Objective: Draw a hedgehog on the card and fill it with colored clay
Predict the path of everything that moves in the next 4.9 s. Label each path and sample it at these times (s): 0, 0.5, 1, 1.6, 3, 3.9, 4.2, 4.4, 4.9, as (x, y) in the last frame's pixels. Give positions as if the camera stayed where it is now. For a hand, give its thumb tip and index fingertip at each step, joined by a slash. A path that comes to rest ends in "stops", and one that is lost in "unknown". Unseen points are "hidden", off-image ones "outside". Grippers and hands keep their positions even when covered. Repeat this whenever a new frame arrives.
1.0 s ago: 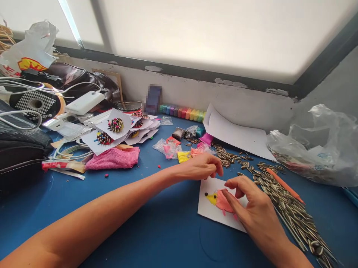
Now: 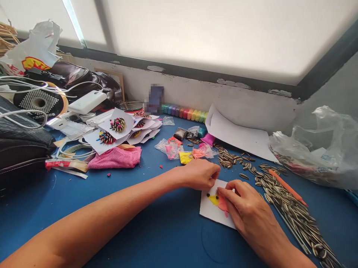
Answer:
right hand: (224, 196)/(218, 196) (229, 200)/(216, 193) (231, 201)/(218, 197) (235, 201)/(219, 193) (235, 202)/(220, 195) (235, 203)/(218, 194) (237, 201)/(219, 191) (233, 200)/(216, 193) (234, 203)/(217, 196)

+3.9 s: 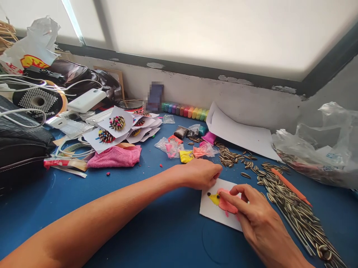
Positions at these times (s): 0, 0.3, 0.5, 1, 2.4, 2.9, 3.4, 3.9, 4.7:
left hand: (213, 180)/(213, 181) (213, 180)/(214, 181) (213, 179)/(213, 181) (213, 180)/(214, 181) (212, 181)/(214, 181) (212, 181)/(214, 181) (212, 181)/(214, 181) (213, 181)/(215, 181) (214, 177)/(220, 178)
right hand: (237, 203)/(219, 194) (239, 200)/(220, 190) (235, 200)/(217, 193) (236, 203)/(218, 196) (241, 201)/(219, 193) (245, 205)/(223, 195) (247, 204)/(222, 193) (238, 201)/(218, 194) (250, 195)/(237, 183)

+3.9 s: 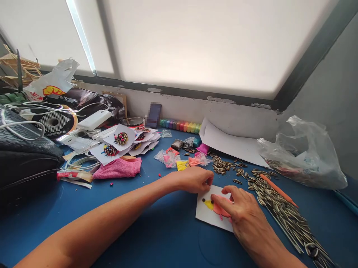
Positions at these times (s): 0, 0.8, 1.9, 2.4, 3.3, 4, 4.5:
small clear plastic bag of salmon-pink clay: (197, 160) (197, 160) (200, 159) (203, 159) (203, 159) (198, 167) (186, 157)
left hand: (206, 187)/(208, 187) (207, 182)/(212, 184) (195, 163)/(199, 156) (202, 164)/(207, 154) (213, 164)/(209, 160) (216, 165)/(210, 164) (199, 156)/(198, 158)
right hand: (230, 204)/(212, 199) (237, 196)/(226, 186) (209, 158)/(208, 156) (213, 157)/(212, 153) (210, 158)/(209, 157) (203, 163)/(209, 168) (227, 182)/(223, 185)

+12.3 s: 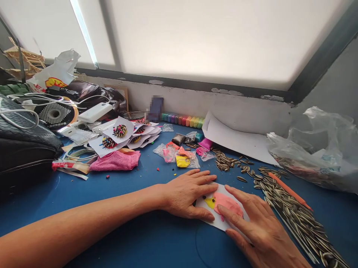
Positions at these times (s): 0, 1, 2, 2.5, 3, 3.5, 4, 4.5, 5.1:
right hand: (230, 224)/(220, 206) (236, 227)/(225, 213) (238, 221)/(228, 201) (235, 223)/(230, 204) (236, 216)/(230, 195) (247, 213)/(234, 199) (256, 224)/(234, 203) (261, 224)/(234, 204) (259, 217)/(228, 201)

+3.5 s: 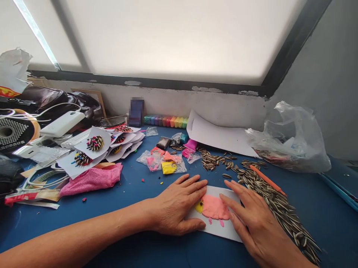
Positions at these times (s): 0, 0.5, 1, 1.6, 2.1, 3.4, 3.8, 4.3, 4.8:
right hand: (231, 211)/(220, 198) (239, 219)/(219, 203) (244, 218)/(220, 203) (242, 212)/(214, 201) (239, 211)/(210, 199) (229, 220)/(205, 207) (239, 226)/(216, 212) (254, 223)/(222, 208) (254, 226)/(221, 213)

